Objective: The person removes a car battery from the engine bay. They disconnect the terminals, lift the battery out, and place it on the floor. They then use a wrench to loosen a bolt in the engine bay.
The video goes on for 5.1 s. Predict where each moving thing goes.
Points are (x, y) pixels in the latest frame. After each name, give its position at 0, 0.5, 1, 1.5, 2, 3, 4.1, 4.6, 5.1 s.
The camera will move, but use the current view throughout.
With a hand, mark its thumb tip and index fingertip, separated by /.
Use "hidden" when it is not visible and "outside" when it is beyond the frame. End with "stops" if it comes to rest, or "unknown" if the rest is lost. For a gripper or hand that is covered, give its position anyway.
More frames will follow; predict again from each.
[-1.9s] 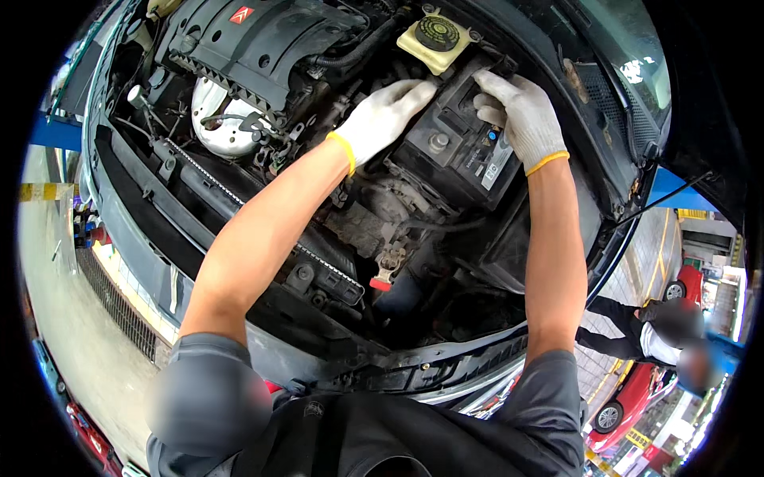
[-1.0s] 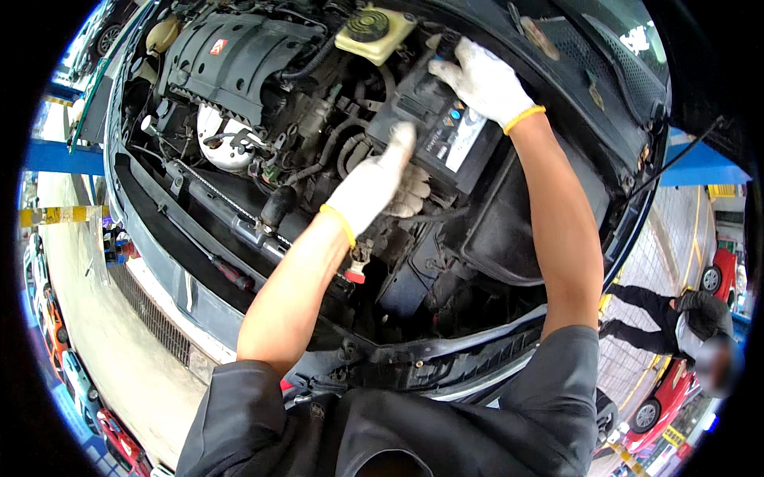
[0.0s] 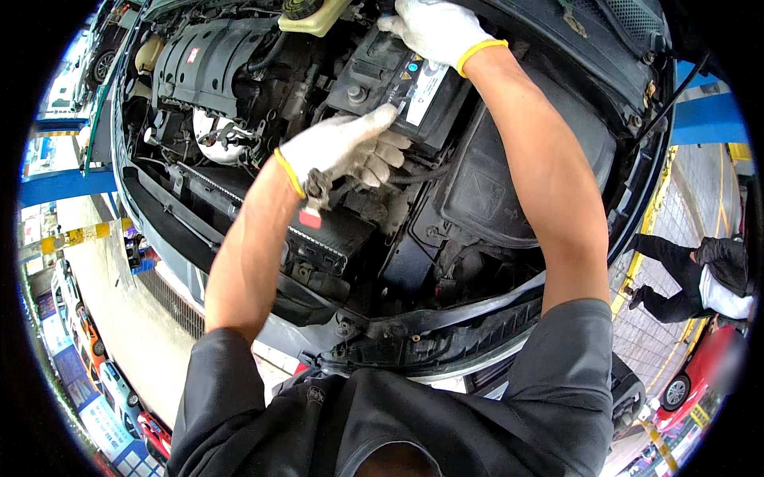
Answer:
black car battery: (396, 83) (398, 88) (400, 79) (398, 78) (397, 86) (396, 97) (399, 96) (402, 99) (390, 104)
battery terminal clamp with red tab: (314, 200) (369, 232) (392, 228) (405, 226) (396, 243) (302, 249) (391, 215) (295, 295) (295, 295)
left hand: (390, 105)/(399, 148) (381, 106)/(408, 149) (379, 101)/(410, 144) (385, 100)/(411, 143) (386, 108)/(411, 155) (370, 176)/(361, 164) (416, 184)/(415, 178) (332, 126)/(391, 130) (324, 136)/(378, 136)
right hand: (388, 21)/(407, 16) (383, 23)/(402, 17) (379, 22)/(398, 18) (378, 22)/(400, 17) (366, 26)/(401, 24) (381, 23)/(409, 14) (378, 23)/(415, 18) (379, 28)/(419, 7) (384, 27)/(410, 17)

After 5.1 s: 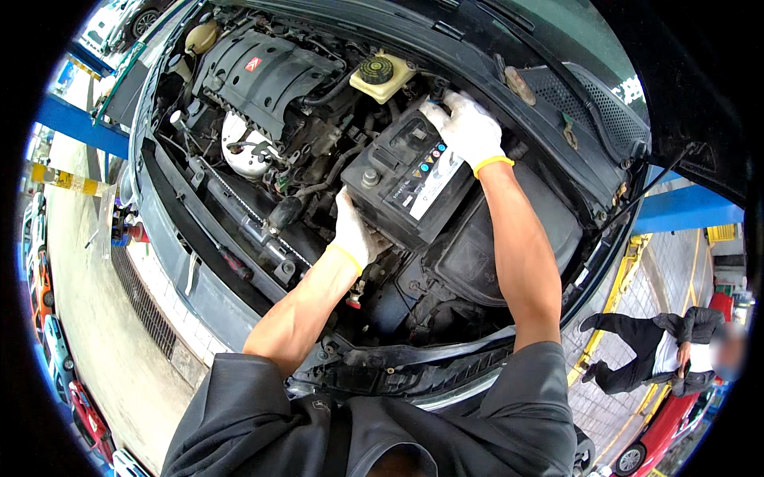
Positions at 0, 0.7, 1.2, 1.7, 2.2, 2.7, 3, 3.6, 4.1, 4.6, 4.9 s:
black car battery: (409, 171) (403, 180) (399, 186) (395, 185) (394, 182) (397, 176) (399, 179) (418, 172) (421, 177) (413, 183) (408, 186)
short blue ribbed battery cable: (436, 100) (435, 102) (437, 101) (436, 94) (430, 96) (439, 98) (447, 100) (562, 107) (556, 121) stops
left hand: (348, 182)/(390, 194) (340, 193)/(381, 216) (335, 200)/(376, 220) (356, 220)/(396, 231) (333, 189)/(374, 191) (338, 198)/(364, 192) (339, 202)/(364, 193) (343, 198)/(370, 189) (350, 189)/(370, 192) (353, 194)/(378, 195) (353, 192)/(377, 197)
right hand: (425, 106)/(444, 101) (425, 106)/(444, 105) (426, 109)/(446, 113) (427, 103)/(444, 101) (429, 107)/(440, 101) (443, 107)/(445, 92) (447, 109)/(451, 94) (566, 119)/(577, 110) (474, 152)/(494, 141) (446, 122)/(480, 135) (441, 128)/(468, 149)

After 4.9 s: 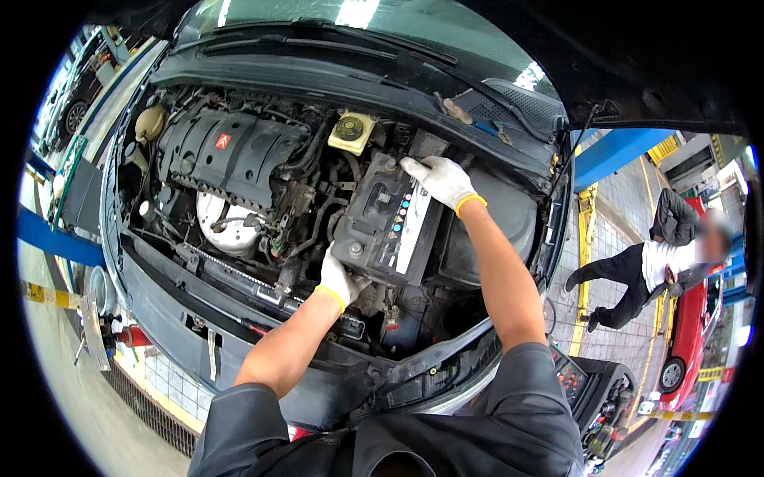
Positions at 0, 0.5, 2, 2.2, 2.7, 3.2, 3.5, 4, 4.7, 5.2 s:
black car battery: (387, 217) (378, 222) outside outside outside outside outside outside outside outside
left hand: (340, 237)/(361, 235) (334, 233)/(361, 231) (238, 432)/(274, 429) (263, 461)/(299, 462) (342, 475)/outside outside outside outside outside outside
right hand: (403, 161)/(424, 172) (396, 170)/(420, 177) outside outside outside outside outside outside outside outside

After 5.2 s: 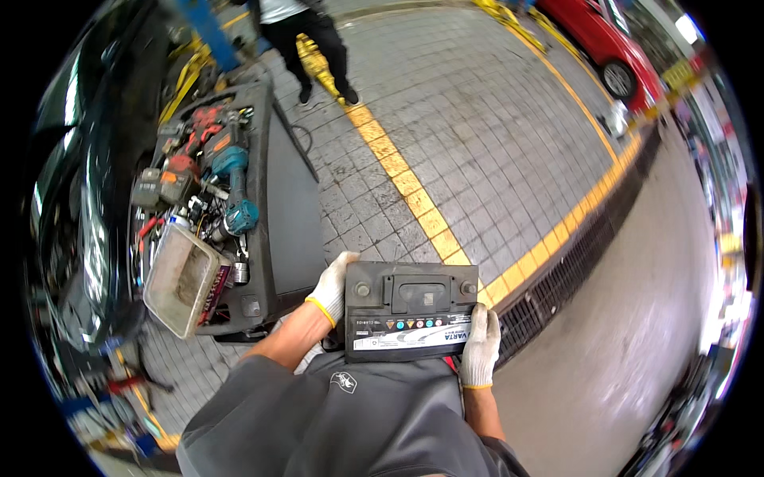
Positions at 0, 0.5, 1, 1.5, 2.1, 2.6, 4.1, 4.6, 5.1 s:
black car battery: (411, 310) (411, 160) (367, 91) (323, 39) (277, 57) (265, 94) (255, 108) stops
long black air hose: (308, 138) (308, 138) (308, 138) (308, 138) (308, 138) (308, 138) (308, 138) (261, 124) (264, 125)
left hand: (353, 255)/(367, 266) (337, 171)/(357, 169) (314, 135)/(328, 131) (279, 82)/(289, 78) (255, 96)/(261, 89) (252, 124)/(259, 128) (253, 132)/(260, 132) (270, 121)/(279, 125) (288, 90)/(292, 100)
right hand: (479, 307)/(472, 310) (460, 125)/(458, 141) (389, 52)/(397, 64) (336, 11)/(344, 21) (284, 33)/(293, 38) (268, 76)/(279, 82) (261, 100)/(271, 105) (274, 109)/(282, 113) (312, 84)/(319, 90)

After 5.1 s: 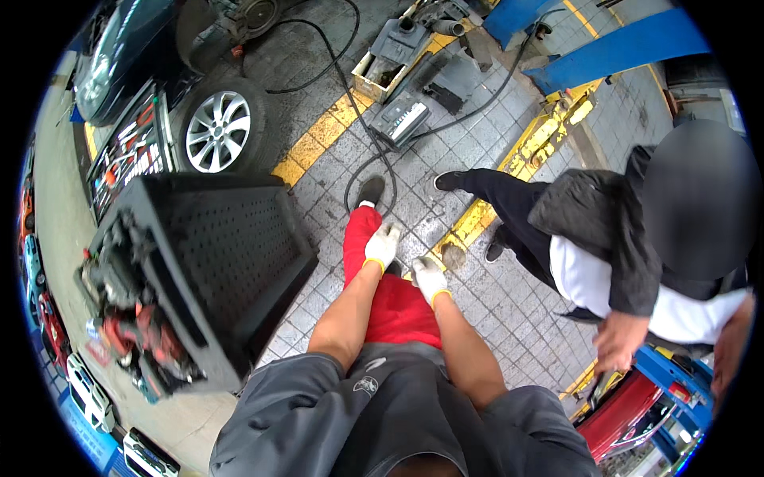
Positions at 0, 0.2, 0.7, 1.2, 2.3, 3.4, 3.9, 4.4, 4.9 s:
left hand: (397, 223)/(391, 223) (386, 257)/(380, 253) (373, 308)/(363, 296) (381, 390)/(377, 379) (199, 418)/(197, 412) (125, 358)/(130, 347) (117, 322)/(120, 323) (106, 255)/(111, 258) (73, 141)/(77, 137)
right hand: (414, 260)/(415, 261) (439, 284)/(440, 284) (438, 293)/(437, 290) (346, 395)/(348, 379) outside (110, 411)/(108, 407) (58, 301)/(62, 296) (48, 210)/(55, 209) (58, 145)/(63, 144)

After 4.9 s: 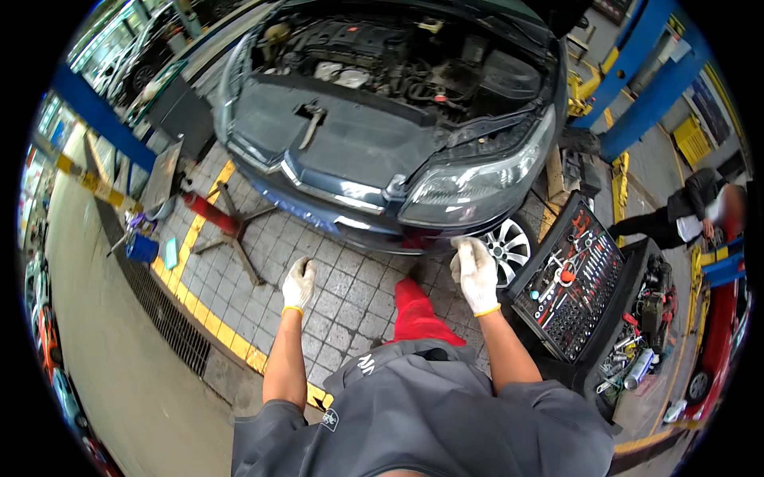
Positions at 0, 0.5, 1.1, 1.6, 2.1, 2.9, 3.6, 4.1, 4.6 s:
left hand: (312, 262)/(307, 259) (358, 137)/(354, 132) (419, 80)/(412, 83) (434, 89)/(422, 101) (433, 88)/(424, 99) (388, 92)/(378, 96) (390, 92)/(392, 94) stops
right hand: (463, 240)/(454, 244) (506, 116)/(509, 113) (499, 121)/(506, 115) (497, 134)/(506, 124) (500, 142)/(507, 128) (501, 135)/(509, 128) stops

